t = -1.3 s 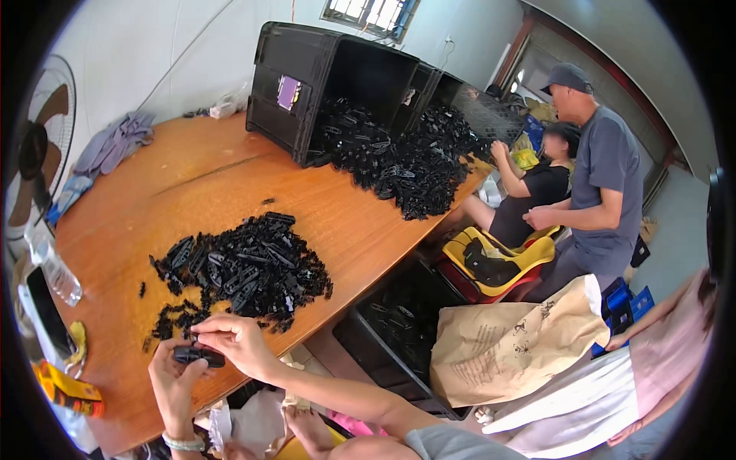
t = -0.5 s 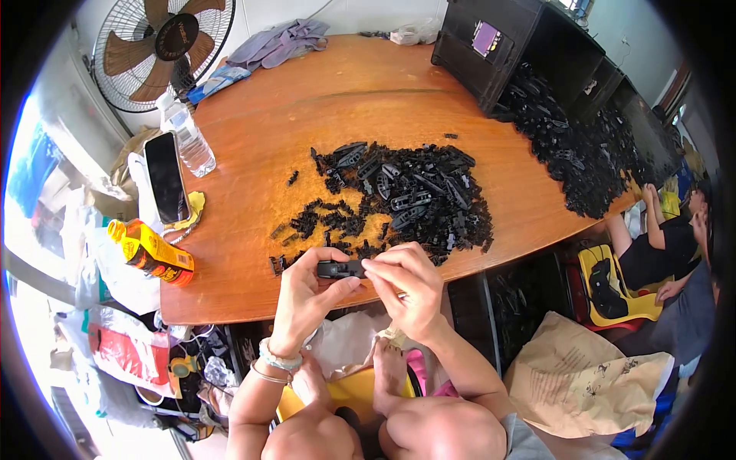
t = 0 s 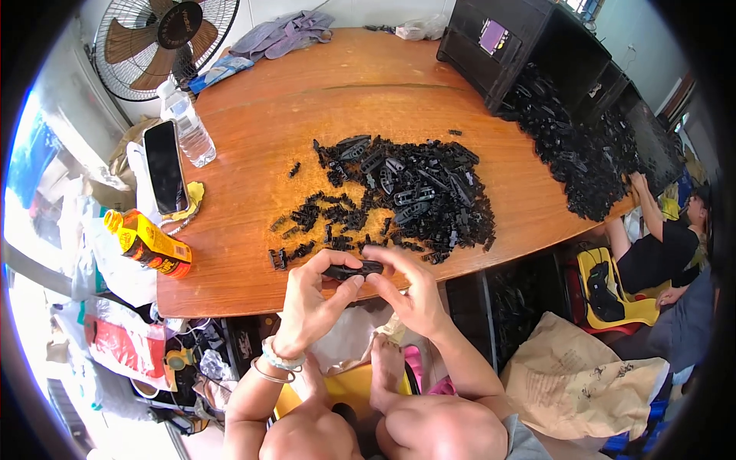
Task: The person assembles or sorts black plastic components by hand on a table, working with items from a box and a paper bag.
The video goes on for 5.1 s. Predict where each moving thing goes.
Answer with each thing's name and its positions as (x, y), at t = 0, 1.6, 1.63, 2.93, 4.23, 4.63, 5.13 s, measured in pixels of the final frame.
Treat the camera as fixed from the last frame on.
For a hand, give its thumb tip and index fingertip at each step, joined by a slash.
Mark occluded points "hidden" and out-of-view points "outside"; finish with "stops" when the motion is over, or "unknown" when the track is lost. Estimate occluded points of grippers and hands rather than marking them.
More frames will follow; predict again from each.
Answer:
black oblong plastic housing: hidden (405, 206) (404, 209) (445, 316) hidden hidden hidden
small black plastic clip: hidden hidden hidden hidden (452, 242) (430, 256) (389, 299)
left hand: (357, 278)/(354, 264) (395, 213)/(392, 196) (393, 217)/(392, 200) (404, 317)/(408, 299) (387, 315)/(379, 293) (384, 310)/(377, 288) (384, 308)/(376, 292)
right hand: (370, 276)/(370, 254) (416, 213)/(416, 189) (416, 219)/(417, 196) (450, 324)/(450, 305) (453, 243)/(459, 242) (438, 261)/(438, 250) (394, 301)/(397, 289)

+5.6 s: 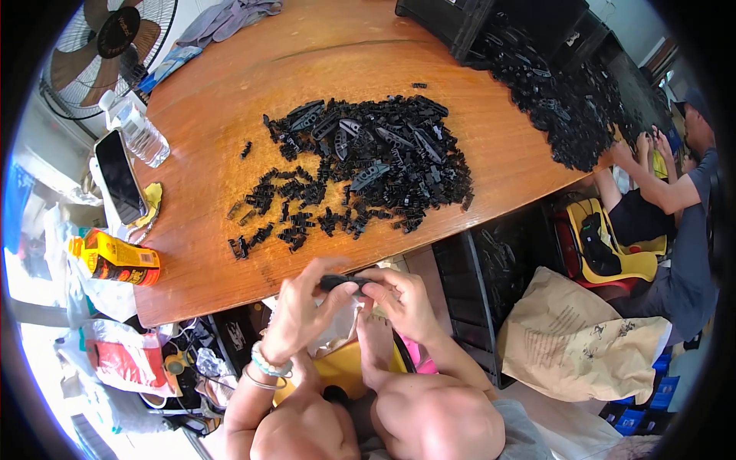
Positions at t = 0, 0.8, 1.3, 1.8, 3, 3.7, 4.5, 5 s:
black oblong plastic housing: (370, 176) (345, 176) (363, 251) (363, 246) hidden hidden hidden hidden
black oblong plastic housing: (305, 115) (305, 115) (305, 115) (305, 115) (305, 115) (304, 116) (384, 177) (453, 293)
small black plastic clip: hidden (443, 203) (377, 248) (375, 245) hidden hidden hidden hidden
small black plastic clip: hidden hidden hidden hidden hidden hidden (427, 251) (452, 319)
left hand: (349, 283)/(336, 259) (349, 189)/(334, 177) (369, 261)/(368, 241) (365, 251)/(363, 239) (284, 299)/(286, 277) (302, 128)/(293, 125) (378, 194)/(367, 166) (453, 279)/(451, 275)
right hand: (363, 292)/(359, 275) (446, 210)/(452, 203) (391, 252)/(389, 243) (378, 258)/(379, 234) (314, 298)/(316, 289) (330, 319)/(327, 309) (440, 256)/(439, 248) (462, 316)/(461, 314)

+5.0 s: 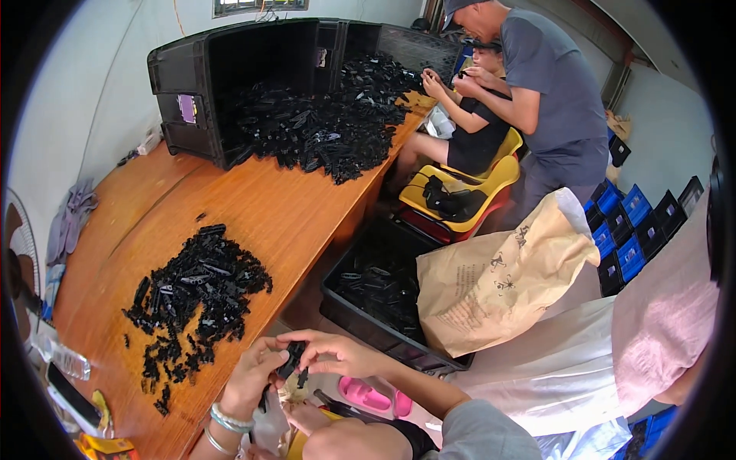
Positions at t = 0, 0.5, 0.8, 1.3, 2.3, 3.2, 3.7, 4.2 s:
black oblong plastic housing: (290, 360) (291, 381) (305, 363) (312, 335) hidden hidden hidden hidden
black oblong plastic housing: hidden hidden hidden hidden hidden hidden (156, 292) (195, 342)
small black plastic clip: (302, 377) (303, 398) (314, 382) (321, 356) (330, 321) (251, 362) (245, 368) (216, 357)
left hand: (282, 351)/(284, 347) (275, 368)/(287, 369) (299, 371)/(299, 359) (249, 371)/(258, 369) (248, 377)/(257, 377) (162, 323)/(156, 319) (153, 300)/(143, 289) (175, 347)/(183, 332)
right hand: (310, 371)/(306, 370) (313, 386)/(307, 383) (326, 379)/(318, 374) (324, 334)/(319, 333) (336, 317)/(330, 316) (261, 360)/(257, 357) (253, 363)/(248, 359) (228, 352)/(219, 345)

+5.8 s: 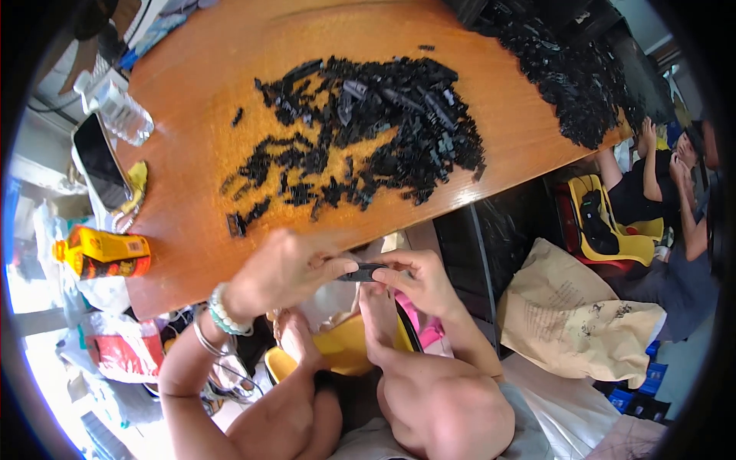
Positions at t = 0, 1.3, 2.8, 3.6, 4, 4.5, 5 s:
black oblong plastic housing: hidden hidden (309, 182) (334, 157) (333, 164) (328, 183) (333, 189)
small black plastic clip: hidden hidden hidden (411, 103) (399, 108) (338, 176) (346, 186)
left hand: (346, 257)/(349, 239) (392, 260)/(407, 233) (321, 183)/(306, 180) (334, 166)/(332, 146) (330, 176)/(325, 157) (336, 193)/(334, 174) (328, 200)/(329, 181)
right hand: (377, 272)/(372, 259) (399, 285)/(408, 278) (405, 104)/(410, 94) (415, 106)/(408, 95) (406, 125)/(398, 101) (361, 183)/(346, 161) (351, 204)/(350, 180)

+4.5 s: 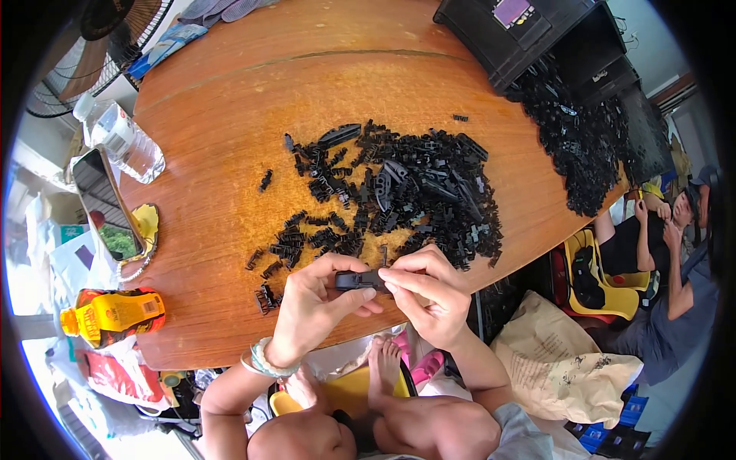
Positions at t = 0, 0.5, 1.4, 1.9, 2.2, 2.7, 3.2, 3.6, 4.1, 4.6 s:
black oblong plastic housing: (338, 136) (338, 136) (339, 158) (321, 235) (322, 209) (336, 234) (340, 234) (343, 237) (377, 355) hidden
small black plastic clip: hidden hidden hidden hidden (408, 188) (354, 228) (357, 230) (361, 234) hidden hidden
left hand: (369, 291)/(366, 269) (363, 300)/(364, 281) (340, 168)/(329, 149) (321, 246)/(316, 222) (320, 219)/(315, 198) (342, 245)/(337, 220) (343, 243)/(342, 223) (344, 246)/(345, 229) (299, 178)/(299, 163) (378, 198)/(358, 191)
right hand: (393, 282)/(385, 268) (381, 299)/(379, 273) (396, 198)/(396, 186) (398, 199)/(395, 191) (418, 192)/(419, 186) (369, 233)/(367, 223) (375, 228)/(375, 220) (363, 253)/(360, 221) (383, 361)/(379, 349) (366, 257)/(363, 247)

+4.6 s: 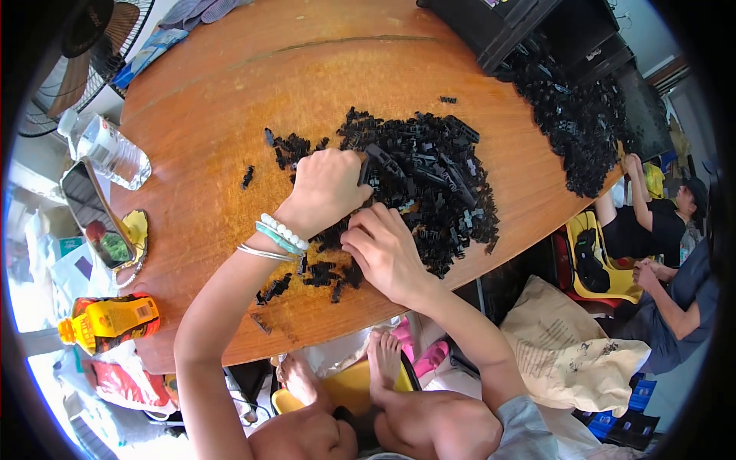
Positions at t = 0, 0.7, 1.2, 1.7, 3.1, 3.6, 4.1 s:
black oblong plastic housing: (365, 172) (318, 235) (331, 250) (336, 255) hidden hidden hidden
black oblong plastic housing: hidden (377, 160) (377, 160) (377, 160) (344, 190) (342, 230) (336, 230)
small black plastic clip: hidden (383, 228) (352, 246) (352, 252) hidden hidden hidden
small black plastic clip: hidden hidden hidden hidden (385, 197) (356, 226) (351, 229)
left hand: (364, 188)/(343, 182) (315, 248)/(311, 214) (334, 267)/(327, 240) (332, 268)/(332, 246) (346, 211)/(326, 194) (344, 242)/(323, 210) (339, 236)/(312, 220)
right hand: (354, 250)/(350, 239) (386, 240)/(385, 221) (361, 250)/(362, 234) (350, 266)/(354, 239) (392, 205)/(396, 194) (370, 233)/(368, 222) (359, 240)/(361, 218)

